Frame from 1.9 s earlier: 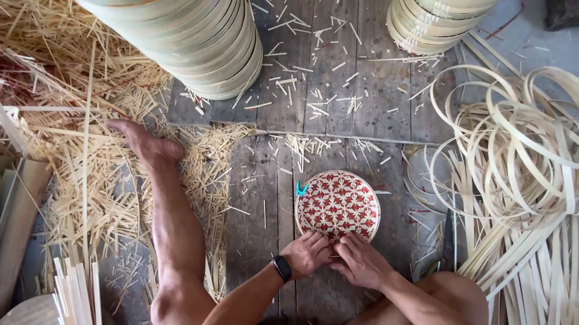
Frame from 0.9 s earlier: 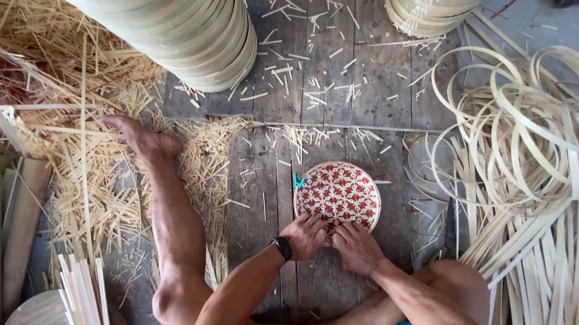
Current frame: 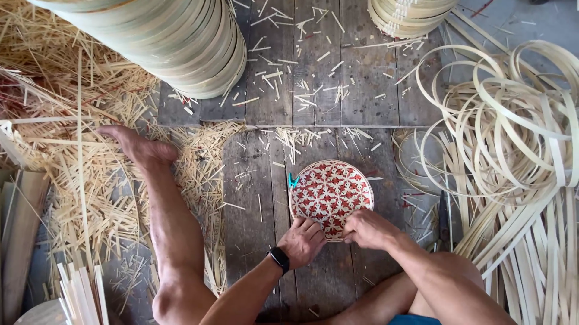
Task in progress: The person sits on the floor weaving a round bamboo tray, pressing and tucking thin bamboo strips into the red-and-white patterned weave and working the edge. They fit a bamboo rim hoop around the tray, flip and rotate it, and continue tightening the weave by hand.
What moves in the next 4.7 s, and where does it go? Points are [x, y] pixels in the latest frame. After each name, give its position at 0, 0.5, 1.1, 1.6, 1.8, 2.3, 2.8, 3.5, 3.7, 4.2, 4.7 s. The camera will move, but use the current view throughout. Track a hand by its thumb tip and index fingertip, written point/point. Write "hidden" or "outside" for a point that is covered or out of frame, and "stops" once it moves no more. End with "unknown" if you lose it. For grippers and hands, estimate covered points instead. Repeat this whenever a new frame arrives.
red-and-white woven bamboo tray: [331, 200] [333, 200] [329, 197] [329, 196] [329, 197] [325, 195] [328, 196] [329, 187] stops
left hand: [323, 243]/[320, 237] [324, 247]/[322, 235] [317, 241]/[319, 232] [316, 239]/[318, 231] [317, 240]/[317, 232] [315, 239]/[314, 233] [318, 241]/[318, 229] [313, 232]/[317, 227] stops
right hand: [351, 236]/[347, 240] [354, 240]/[349, 241] [344, 251]/[337, 242] [338, 240]/[333, 237] [343, 237]/[334, 239] [335, 240]/[332, 241] [339, 242]/[334, 239] [339, 236]/[332, 229] [334, 233]/[327, 228] [339, 231]/[333, 226] [328, 234]/[328, 232]

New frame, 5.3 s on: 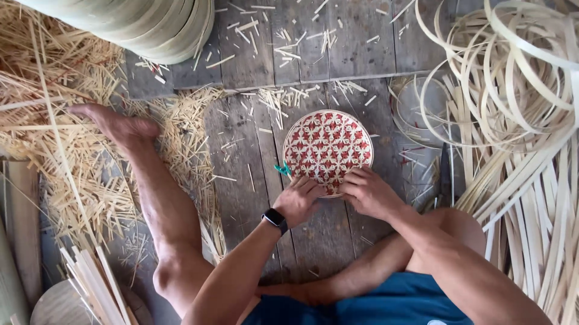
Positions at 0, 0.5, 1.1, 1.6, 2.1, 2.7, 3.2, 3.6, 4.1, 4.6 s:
red-and-white woven bamboo tray: [327, 153] [334, 160] [356, 177] [359, 184] [361, 185] [354, 181] [338, 177] [326, 181] [320, 179] [321, 182]
left hand: [318, 206]/[322, 191] [324, 206]/[322, 195] [334, 183]/[348, 179] [355, 196]/[363, 187] [358, 199]/[366, 191] [354, 216]/[352, 192] [334, 226]/[335, 221] [334, 225]/[345, 209] [302, 226]/[312, 207] [285, 193]/[281, 189]
right hand: [348, 201]/[346, 197] [349, 204]/[349, 198] [360, 194]/[364, 187] [376, 208]/[376, 201] [376, 207]/[380, 203] [373, 199]/[370, 188] [377, 202]/[374, 190] [364, 183]/[370, 181] [370, 185]/[379, 177] [360, 181]/[366, 177]

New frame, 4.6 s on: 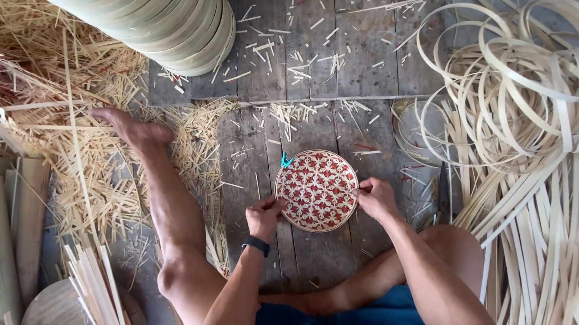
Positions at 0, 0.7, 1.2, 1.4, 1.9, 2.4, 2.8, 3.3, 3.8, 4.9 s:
red-and-white woven bamboo tray: [317, 190] [324, 210] [323, 204] [325, 207] [318, 212] [320, 215] [330, 235] [334, 234] [339, 240] [452, 185]
teal plastic clip: [287, 161] [341, 161] [343, 138] stops
left hand: [282, 200]/[279, 197] [292, 191]/[293, 182] [323, 212]/[322, 189] [324, 210]/[325, 196] [325, 218]/[320, 193] [324, 212]/[322, 197] [319, 201]/[319, 182] [306, 189]/[308, 177] [320, 192]/[319, 182] [266, 180]/[266, 174]
right hand: [354, 190]/[360, 187] [340, 171]/[338, 162] [343, 202]/[335, 183] [342, 205]/[332, 191] [338, 215]/[329, 196] [335, 212]/[327, 200] [350, 198]/[343, 181] [363, 189]/[355, 182] [355, 185]/[349, 180] [508, 196]/[495, 187]

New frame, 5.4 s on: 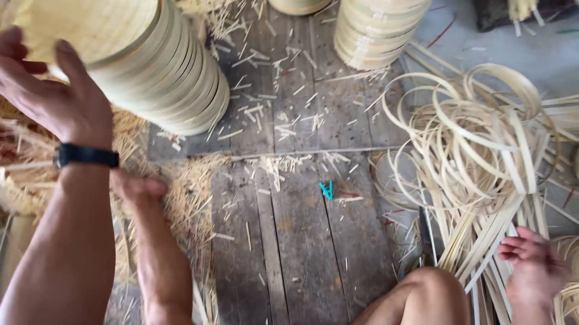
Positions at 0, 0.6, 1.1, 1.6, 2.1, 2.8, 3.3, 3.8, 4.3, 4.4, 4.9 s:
teal plastic clip: [326, 190] [326, 190] [326, 190] [326, 190] [326, 190] [326, 190] [326, 190] [326, 190] [335, 196] [335, 194] [322, 201]
red-and-white woven bamboo tray: hidden outside outside [299, 144] [304, 247] [310, 252] [312, 248] [314, 251] [317, 253] [317, 249] [315, 247]
thin bamboo rim hoop: hidden hidden hidden hidden hidden [306, 248] [315, 252] [314, 254] [316, 254] [316, 249] [314, 248]
left hand: [77, 57]/[42, 45] [276, 237]/[263, 222] [142, 158]/[146, 179] unknown
right hand: [533, 239]/[522, 232] outside outside [335, 183]/[325, 181] [447, 190]/[472, 166] [366, 269]/[351, 263] [348, 227]/[347, 223] [344, 231]/[342, 225] [330, 200]/[344, 184] [329, 201]/[340, 184] [319, 205]/[324, 195]

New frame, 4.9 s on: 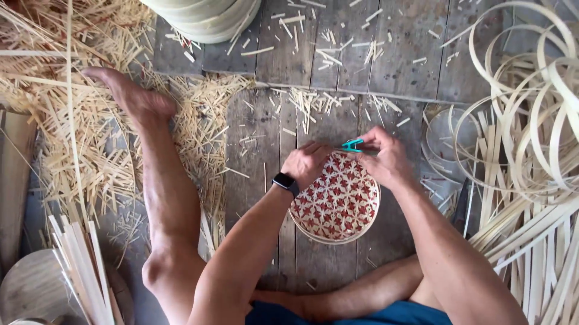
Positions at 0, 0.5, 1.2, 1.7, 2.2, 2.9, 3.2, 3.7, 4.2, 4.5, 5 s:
teal plastic clip: [352, 145] [382, 150] [397, 184] [394, 179] [346, 148] [337, 161] stops
left hand: [323, 158]/[330, 147] [326, 154]/[334, 143] [315, 158]/[318, 151] [315, 153]/[319, 149] [322, 153]/[322, 150] [318, 234]/[313, 214] [307, 244]/[300, 233] [310, 232]/[309, 223] [312, 232]/[309, 223] [310, 235]/[309, 226] [315, 231]/[314, 220]
right hand: [351, 152]/[360, 142] [368, 152]/[381, 148] [382, 177]/[389, 168] [380, 178]/[391, 164] [350, 157]/[351, 137] [347, 250]/[345, 237] [345, 242]/[347, 233] [356, 232]/[350, 233] [342, 238]/[339, 222] [361, 231]/[349, 232] [352, 230]/[348, 230]

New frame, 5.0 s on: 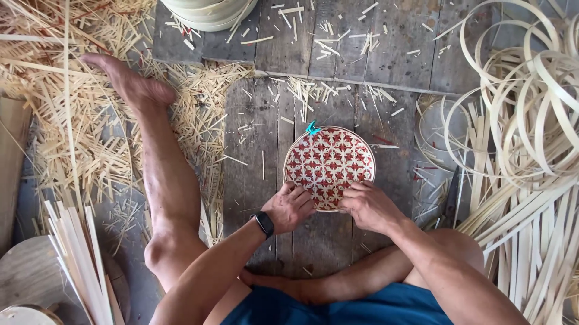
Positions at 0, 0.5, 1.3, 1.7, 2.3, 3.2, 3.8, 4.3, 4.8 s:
teal plastic clip: [313, 129] [313, 129] [313, 129] [313, 129] [313, 129] [305, 129] [297, 127] stops
red-and-white woven bamboo tray: [328, 169] [330, 167] [332, 168] [334, 167] [329, 171] [329, 171] [331, 162] [332, 157] [331, 156]
thin bamboo rim hoop: [328, 170] [330, 168] [332, 169] [334, 168] [328, 172] [329, 172] [331, 163] [332, 158] [331, 157]
left hand: [312, 212]/[312, 201] [313, 212]/[310, 202] [323, 216]/[312, 204] [321, 214]/[312, 200] [319, 216]/[309, 202] [322, 216]/[313, 202] [317, 209]/[313, 201] [318, 204]/[310, 195] [318, 201]/[313, 193]
right hand: [348, 210]/[344, 209] [344, 215]/[341, 210] [322, 130]/[327, 130] [350, 123]/[357, 125] [366, 150]/[377, 152] [313, 136]/[309, 125] [335, 210]/[335, 205] [337, 204]/[339, 201] [346, 198]/[339, 197]

